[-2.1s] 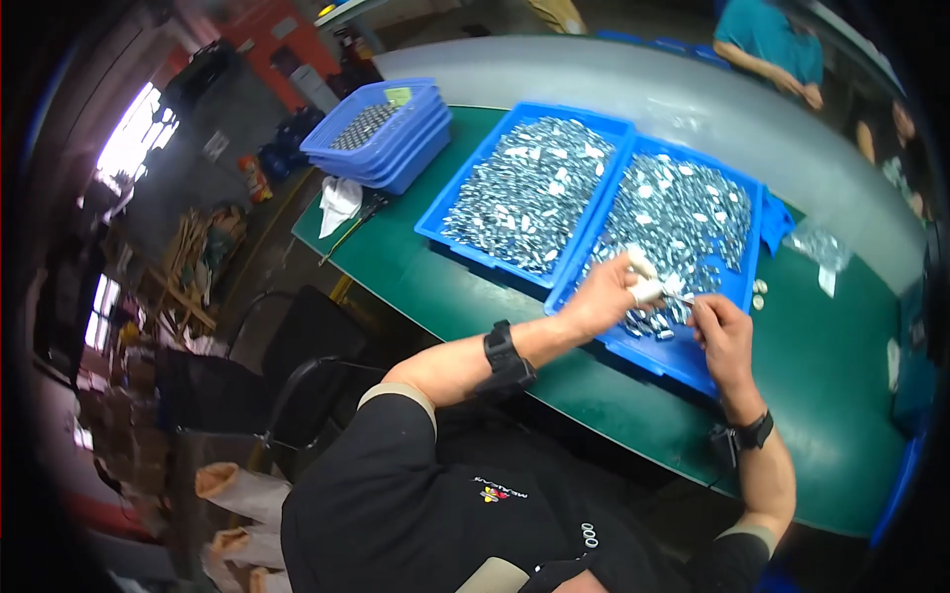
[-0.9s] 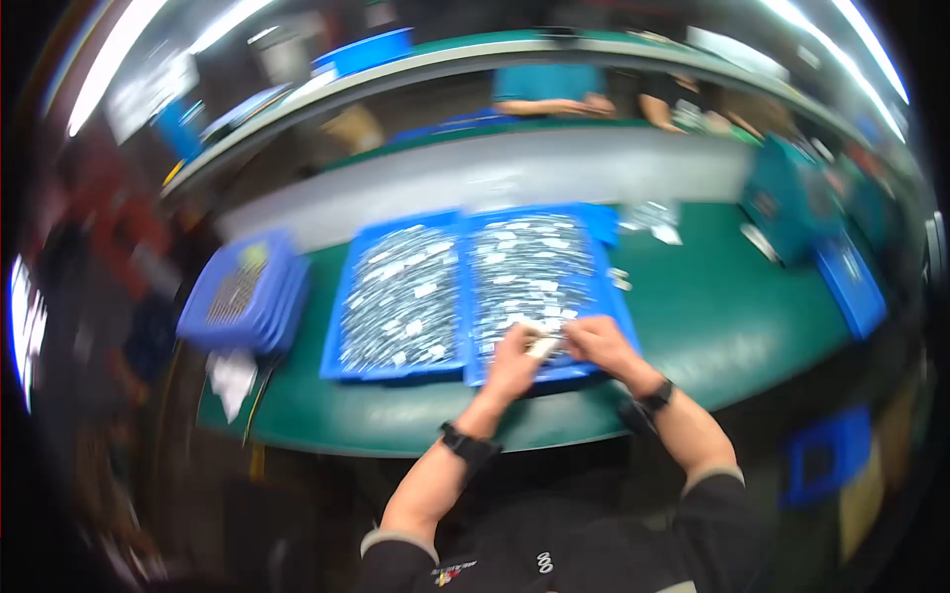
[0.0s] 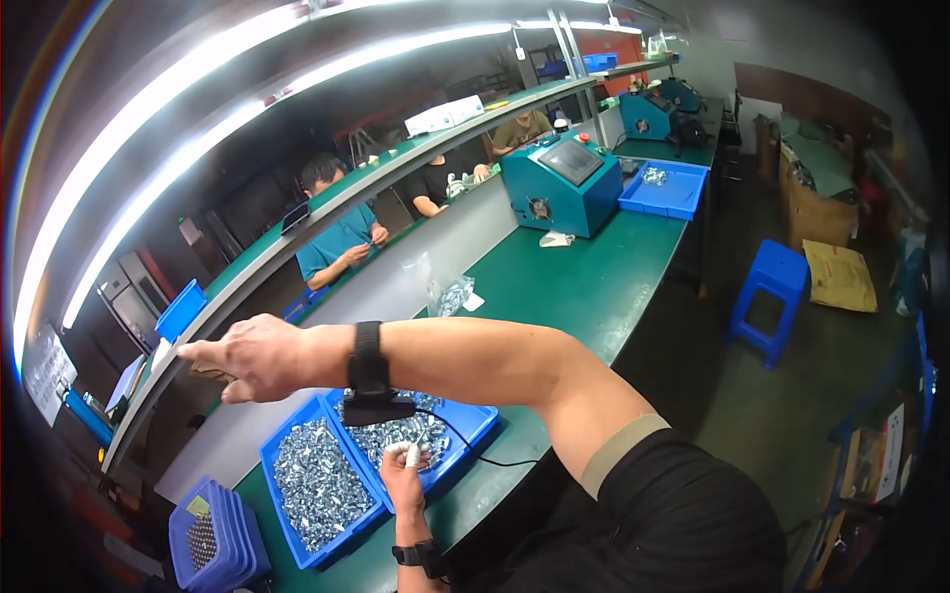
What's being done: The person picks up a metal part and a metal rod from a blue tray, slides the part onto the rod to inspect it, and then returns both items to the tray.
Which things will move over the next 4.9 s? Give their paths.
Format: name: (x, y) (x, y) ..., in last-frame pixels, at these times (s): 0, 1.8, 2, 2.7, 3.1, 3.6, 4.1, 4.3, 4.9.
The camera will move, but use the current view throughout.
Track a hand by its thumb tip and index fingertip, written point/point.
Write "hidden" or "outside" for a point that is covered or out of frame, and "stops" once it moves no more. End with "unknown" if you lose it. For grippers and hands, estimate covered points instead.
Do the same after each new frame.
left hand: (415, 447)/(409, 446) (418, 449)/(411, 444) (417, 447)/(411, 443) (417, 455)/(410, 450) (425, 456)/(416, 453) (329, 481)/(322, 477) (401, 461)/(393, 453) stops
right hand: (236, 400)/(196, 348) (420, 432)/(432, 442) (422, 433)/(428, 438) (423, 437)/(436, 447) (429, 443)/(435, 447) (454, 410)/(460, 418) (441, 414)/(448, 421) (422, 424)/(430, 427) (411, 434)/(420, 438)

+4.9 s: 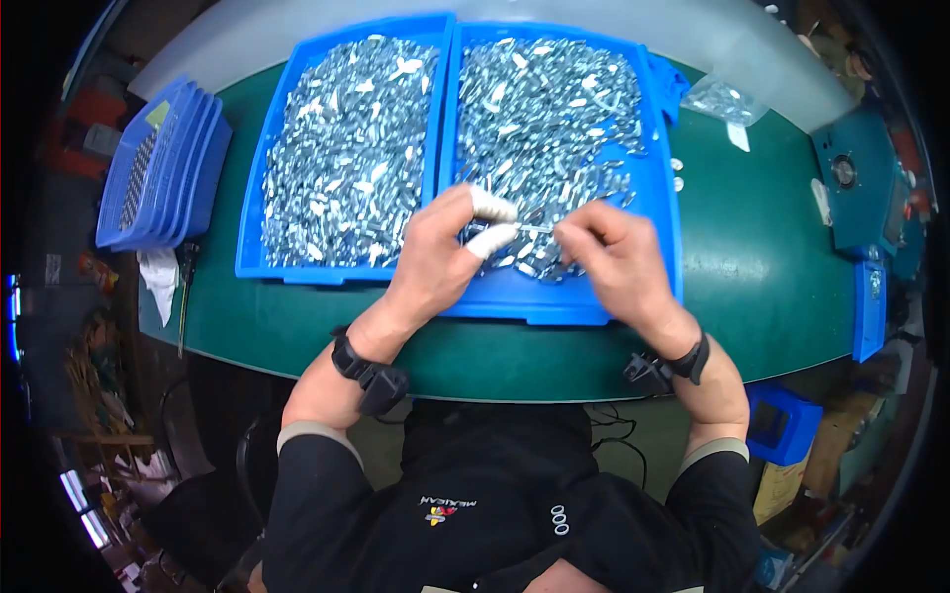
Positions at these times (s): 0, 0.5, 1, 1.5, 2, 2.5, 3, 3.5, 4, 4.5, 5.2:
thin metal rod: (536, 228) (517, 251) (598, 236) (593, 230) (552, 221) (342, 193) hidden hidden (386, 150) (537, 219) (537, 264)
small silver metal part: (506, 224) (505, 251) hidden hidden hidden hidden hidden hidden hidden hidden hidden
small silver metal part: hidden hidden hidden hidden hidden hidden hidden hidden hidden (491, 228) (522, 273)
left hand: (500, 234)/(499, 218) (506, 254)/(503, 244) (438, 192)/(429, 162) (503, 240)/(498, 231) (488, 235)/(486, 223) (480, 232)/(474, 205) (460, 247)/(457, 214) (474, 249)/(475, 214) (482, 244)/(479, 231) (491, 240)/(489, 219) (518, 284)/(520, 262)
right hand: (558, 231)/(561, 242) (521, 254)/(524, 277) (612, 238)/(614, 250) (616, 234)/(618, 243) (588, 207)/(587, 214) (448, 217)/(490, 191) (128, 386)/(197, 264) (80, 251)/(200, 132) (453, 179)/(485, 165) (570, 231)/(568, 238) (550, 259)/(563, 274)

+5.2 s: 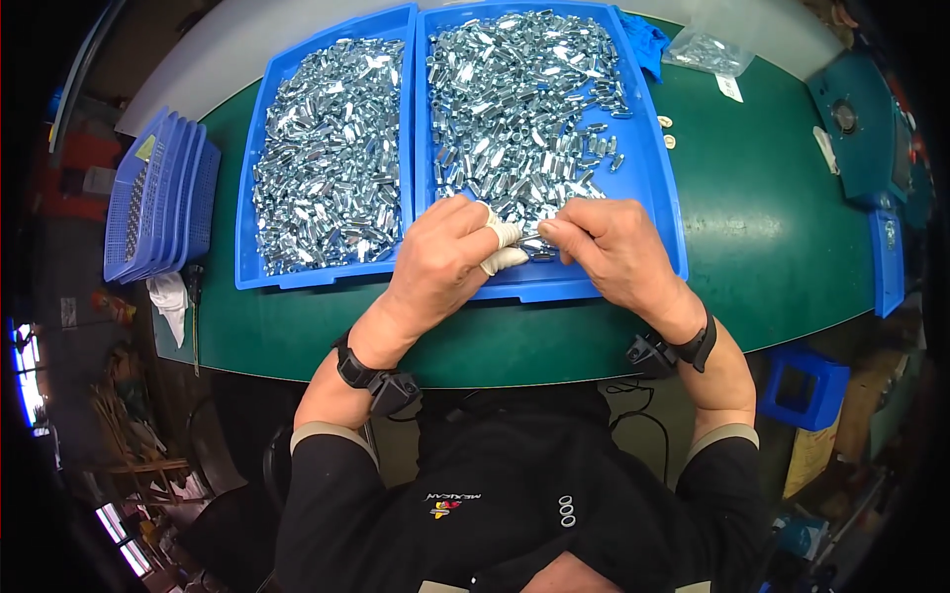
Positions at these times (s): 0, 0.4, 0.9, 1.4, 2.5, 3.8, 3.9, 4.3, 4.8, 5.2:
thin metal rod: (531, 234) (529, 239) (531, 241) (543, 201) (541, 206) (557, 203) (552, 204) stops
small silver metal part: hidden hidden hidden hidden (504, 165) (535, 195) (533, 195) (457, 180) hidden hidden
left hand: (514, 257)/(513, 233) (523, 259)/(516, 236) (521, 256)/(521, 234) (440, 187)/(440, 167) (496, 168)/(500, 151) (532, 205)/(533, 179) (530, 205)/(533, 181) (445, 187)/(449, 171) (442, 163)/(444, 146) (501, 204)/(508, 185)
right hand: (544, 227)/(561, 242) (533, 232)/(544, 252) (541, 244)/(544, 240) (575, 206)/(572, 233) (575, 212)/(580, 214) (581, 203)/(575, 235) (577, 204)/(571, 235) (587, 196)/(576, 220) stops

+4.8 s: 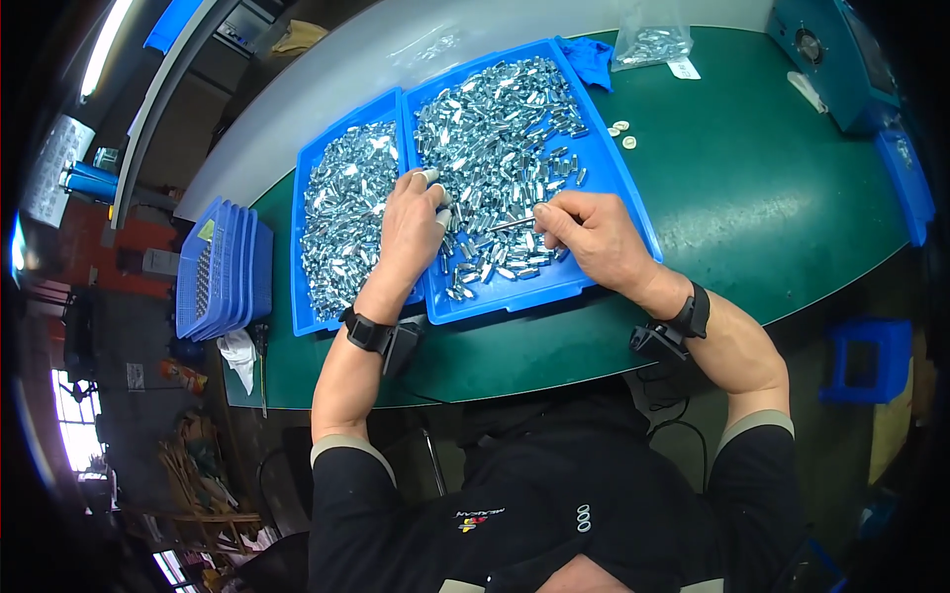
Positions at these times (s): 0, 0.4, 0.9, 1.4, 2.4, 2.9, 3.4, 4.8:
small silver metal part: hidden (491, 226) (515, 232) hidden hidden hidden hidden hidden
small silver metal part: hidden hidden hidden hidden (474, 216) (489, 227) hidden hidden
left hand: (445, 214)/(443, 200) (487, 236)/(487, 219) (513, 243)/(516, 225) (397, 208)/(394, 189) (464, 221)/(468, 200) (497, 240)/(492, 223) (392, 229)/(383, 217) (503, 245)/(502, 229)
right hand: (540, 211)/(544, 233) (540, 212)/(548, 230) (532, 226)/(543, 254) (541, 211)/(547, 242) (535, 227)/(544, 248) (538, 218)/(543, 244) stops

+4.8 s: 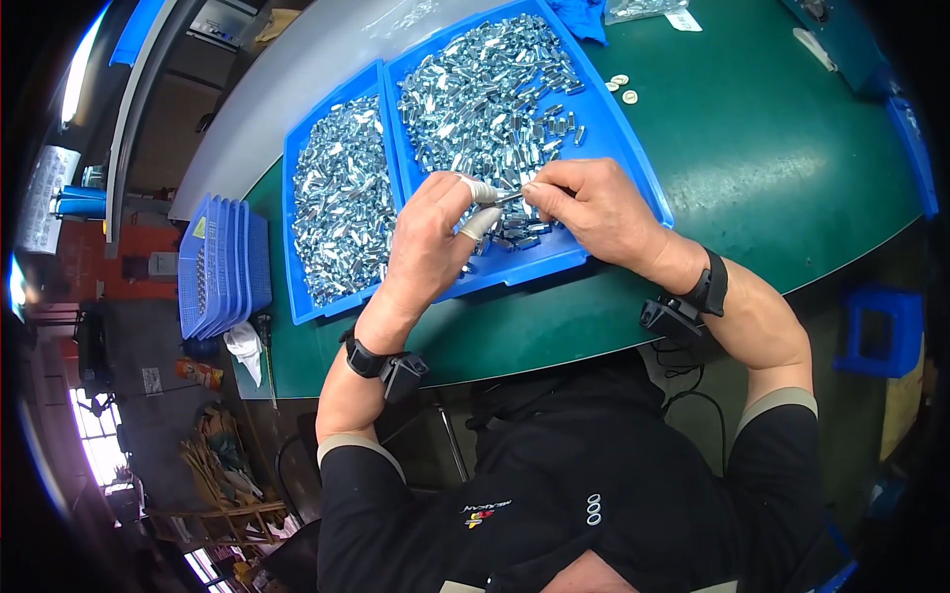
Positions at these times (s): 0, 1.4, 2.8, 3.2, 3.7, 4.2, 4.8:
small silver metal part: hidden hidden hidden hidden hidden (475, 200) (502, 211)
left hand: (495, 215)/(491, 198) (439, 210)/(438, 194) (463, 210)/(457, 197) (428, 194)/(425, 173) (446, 201)/(445, 184) (468, 211)/(468, 192) (504, 222)/(503, 203)
right hand: (530, 188)/(539, 203) (524, 184)/(535, 214) (524, 187)/(533, 221) (527, 176)/(533, 211) (530, 181)/(535, 201) (530, 181)/(535, 196) (518, 193)/(542, 225)

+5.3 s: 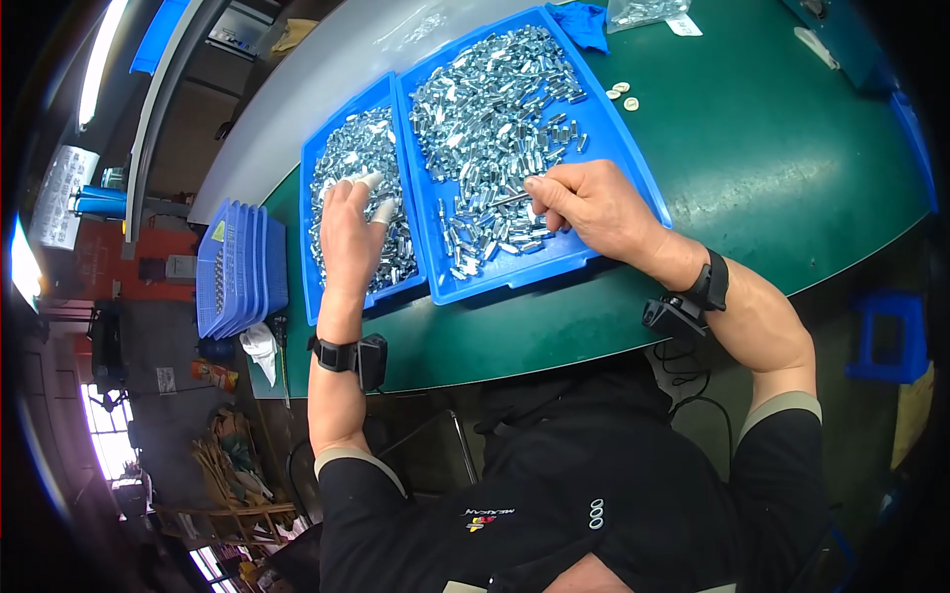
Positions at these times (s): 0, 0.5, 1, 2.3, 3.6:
left hand: (388, 204)/(381, 179) (430, 217)/(426, 202) (471, 195)/(470, 183) (387, 203)/(382, 192) (481, 236)/(478, 213)
right hand: (531, 181)/(542, 215) (519, 195)/(531, 223) (533, 191)/(538, 214) (529, 188)/(538, 206) (536, 201)/(551, 208)

